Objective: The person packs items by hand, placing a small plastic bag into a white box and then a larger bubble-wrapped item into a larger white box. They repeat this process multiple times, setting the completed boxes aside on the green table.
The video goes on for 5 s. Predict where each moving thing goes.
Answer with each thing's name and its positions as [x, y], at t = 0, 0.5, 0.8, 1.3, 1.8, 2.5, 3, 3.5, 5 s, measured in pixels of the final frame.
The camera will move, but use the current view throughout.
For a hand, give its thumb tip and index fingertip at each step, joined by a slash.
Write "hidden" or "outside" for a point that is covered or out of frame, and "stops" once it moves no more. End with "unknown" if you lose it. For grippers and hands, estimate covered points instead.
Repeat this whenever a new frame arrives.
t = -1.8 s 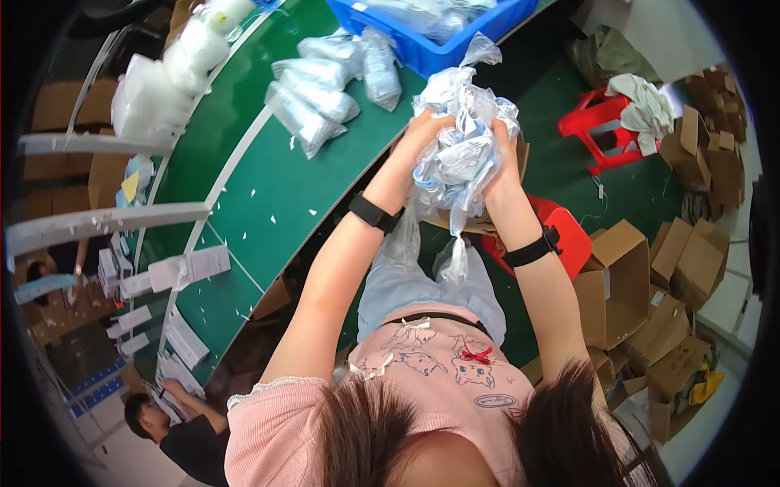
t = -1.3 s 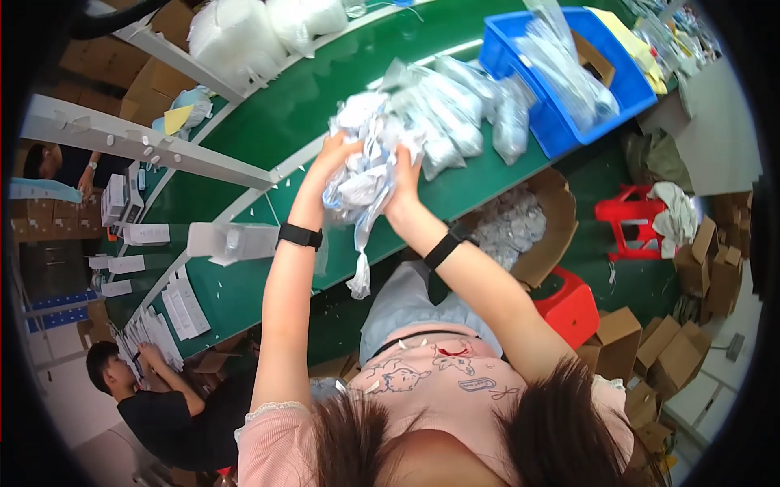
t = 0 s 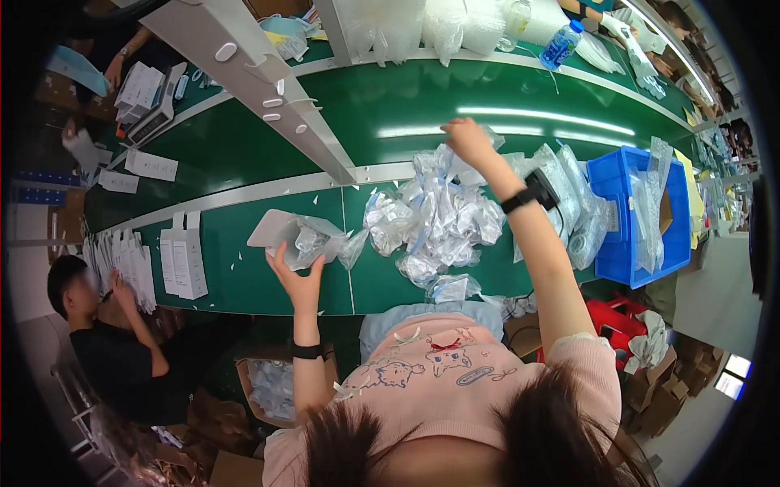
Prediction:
white carton: [299, 240] [368, 236] [364, 223] [365, 223] [363, 223] [366, 217] [362, 225] [356, 233] [235, 185]
white carton: [190, 258] [190, 258] [190, 258] [190, 258] [190, 258] [190, 258] [190, 258] [190, 258] [277, 294]
small plastic bag: hidden hidden [503, 190] [408, 212] [376, 228] [374, 221] [367, 227] [367, 230] hidden
left hand: [321, 256]/[281, 244] [383, 258]/[355, 233] [371, 249]/[356, 225] [352, 222]/[343, 220] [351, 221]/[345, 219] [353, 216]/[347, 217] [354, 229]/[348, 222] [206, 259]/[186, 260] [283, 300]/[241, 282]
right hand: [446, 137]/[441, 122] [481, 194]/[478, 187] [498, 184]/[501, 177] [435, 203]/[431, 188] [387, 247]/[381, 240] [382, 254]/[377, 237] [391, 261]/[376, 227] [394, 250]/[377, 202] [457, 277]/[455, 258]

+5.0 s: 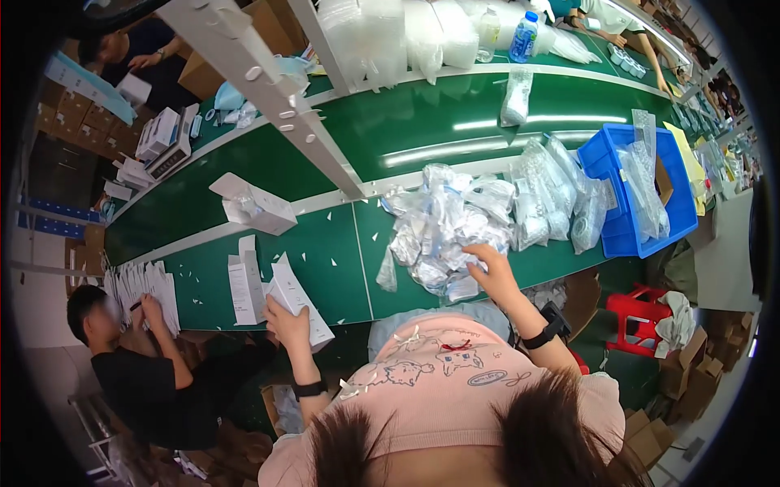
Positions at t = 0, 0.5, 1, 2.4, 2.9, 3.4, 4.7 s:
white carton: [300, 307] [464, 237] [357, 232] [360, 212] [334, 216] [352, 222] [348, 219]
bubble-wrapped item: [517, 97] [517, 97] [499, 100] [359, 209] [329, 217] [336, 222] hidden
small plastic bag: hidden hidden hidden hidden [443, 179] [457, 168] [353, 226]
left hand: [306, 310]/[265, 295] [465, 281]/[426, 225] [374, 257]/[338, 236] [390, 240]/[348, 229] [353, 234]/[323, 221] [343, 226]/[333, 227] [344, 225]/[337, 221]
right hand: [467, 270]/[463, 252] [460, 271]/[465, 207] [497, 102]/[508, 94] [383, 227]/[367, 205] [448, 177]/[439, 166] [467, 167]/[462, 151] [374, 250]/[352, 233]

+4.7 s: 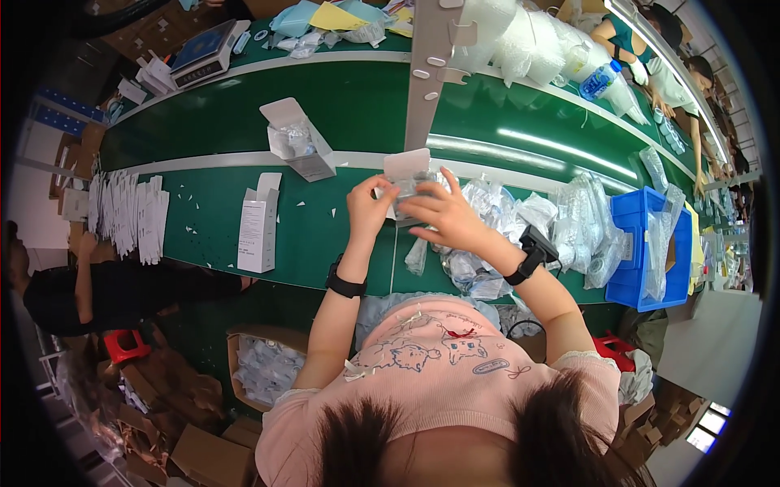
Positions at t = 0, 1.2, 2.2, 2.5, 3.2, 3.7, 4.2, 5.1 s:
white carton: [409, 189] [353, 141] stops
white carton: [257, 228] [331, 269] [383, 227] [392, 211] [410, 190] [396, 191] [426, 200] [394, 202]
bubble-wrapped item: hidden [566, 232] [566, 232] [554, 235] [613, 218] [413, 199] [428, 209] hidden
small plastic bag: hidden hidden hidden hidden hidden hidden [528, 209] [403, 216]
left hand: [396, 192]/[388, 186] [339, 270]/[312, 228] [393, 251]/[367, 194] [401, 241]/[378, 192] [417, 221]/[388, 193] [416, 224]/[377, 204] [442, 228]/[407, 203] [384, 208]/[376, 206]
right hand: [423, 228]/[410, 205] [519, 210]/[521, 198] [589, 229]/[594, 220] [547, 231]/[556, 221] [601, 219]/[646, 206] [420, 208]/[423, 188] [535, 211]/[536, 201] [423, 223]/[414, 218]

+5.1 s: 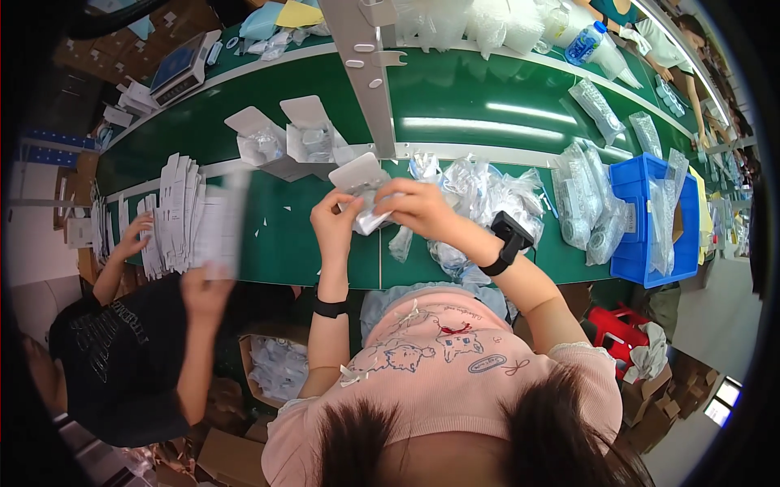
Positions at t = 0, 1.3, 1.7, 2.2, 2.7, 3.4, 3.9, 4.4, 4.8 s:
bunch of small plastic bags: [481, 209] [479, 216] [511, 211] stops
white carton: [366, 195] [358, 202] [358, 202] [367, 196] [364, 191] [362, 195] [360, 190] [348, 192] [339, 190]
white carton: hidden [272, 243] [272, 243] [272, 243] [272, 243] [313, 232] [330, 251] [316, 287] [442, 229]
left hand: [359, 201]/[351, 201] [459, 209]/[449, 182] [501, 203]/[490, 177] [399, 238]/[398, 226] [387, 228]/[388, 216] [334, 240]/[294, 223] [332, 245]/[306, 229] [328, 320]/[293, 265] [446, 271]/[416, 202]
right hand: [394, 214]/[382, 211] [501, 246]/[509, 214] [530, 241]/[538, 209] [475, 259]/[467, 240] [402, 222]/[390, 207] [380, 200]/[372, 195] [381, 223]/[373, 194] [362, 229]/[363, 173] [422, 186]/[414, 166]

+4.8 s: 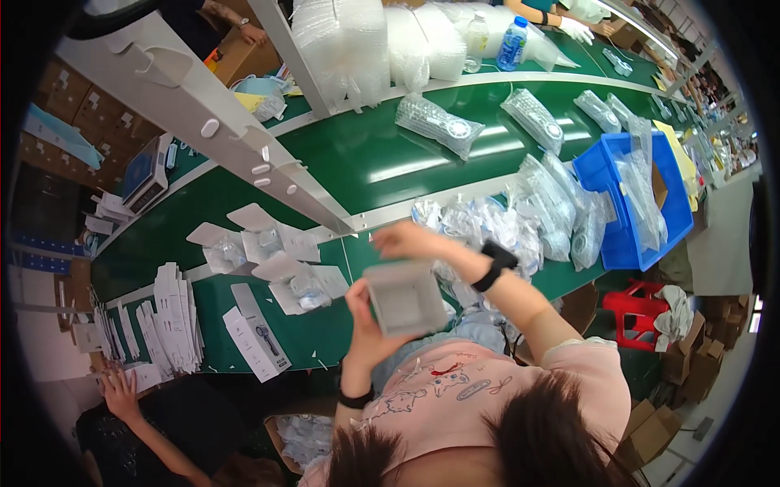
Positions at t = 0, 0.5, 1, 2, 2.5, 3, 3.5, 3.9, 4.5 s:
white carton: [302, 286] [302, 286] [302, 286] [302, 286] [302, 286] [318, 264] [312, 247] stops
white carton: [406, 300] [393, 242] [397, 250] [377, 266] [373, 267] [373, 267] [360, 266] [388, 247] [357, 232]
white carton: [256, 337] [256, 337] [256, 337] [256, 337] [256, 337] [256, 337] [256, 337] [266, 340] [344, 345]
bubble-wrapped item: [439, 125] [427, 122] [410, 199] [366, 306] hidden hidden hidden hidden hidden
bubble-wrapped item: [533, 119] [533, 119] [533, 119] [533, 119] [533, 119] [533, 119] [533, 119] [533, 119] [418, 137]
small plastic bag: hidden [441, 307] [441, 307] [429, 299] [382, 274] [385, 270] [373, 266] [409, 254] [387, 251]
left hand: [423, 335]/[374, 280] [411, 274]/[369, 238] [415, 257]/[370, 242] [368, 271]/[359, 273] [344, 294]/[323, 294] [350, 280]/[329, 275] [307, 287]/[289, 284] [280, 338]/[249, 325] [329, 326]/[309, 309]
right hand: [386, 253]/[374, 235] [422, 140]/[401, 110] [433, 169]/[454, 143] [447, 298]/[432, 284] [401, 279]/[387, 271] [416, 290]/[399, 249] [380, 283]/[371, 239] [402, 280]/[391, 232] [421, 151]/[416, 115]

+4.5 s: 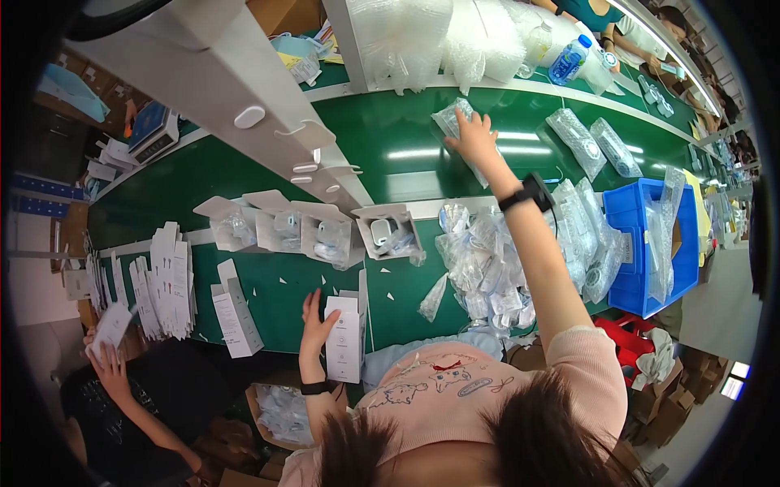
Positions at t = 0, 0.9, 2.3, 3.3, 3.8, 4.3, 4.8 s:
white carton: [345, 334] [371, 311] [400, 289] [402, 299] [389, 300] stops
bubble-wrapped item: [463, 136] [461, 338] [385, 375] [370, 365] [372, 363] hidden hidden
small plastic bag: hidden hidden hidden hidden [466, 301] [404, 320] [400, 307]
left hand: [331, 310]/[313, 290] [398, 326]/[362, 315] [432, 299]/[389, 298] [406, 302]/[395, 300] [385, 298]/[374, 296] stops
right hand: [459, 148]/[461, 110] [476, 269]/[459, 241] [426, 296]/[424, 267] [481, 305]/[480, 301] [478, 273]/[477, 278] [418, 331]/[409, 318] [418, 322]/[407, 307]

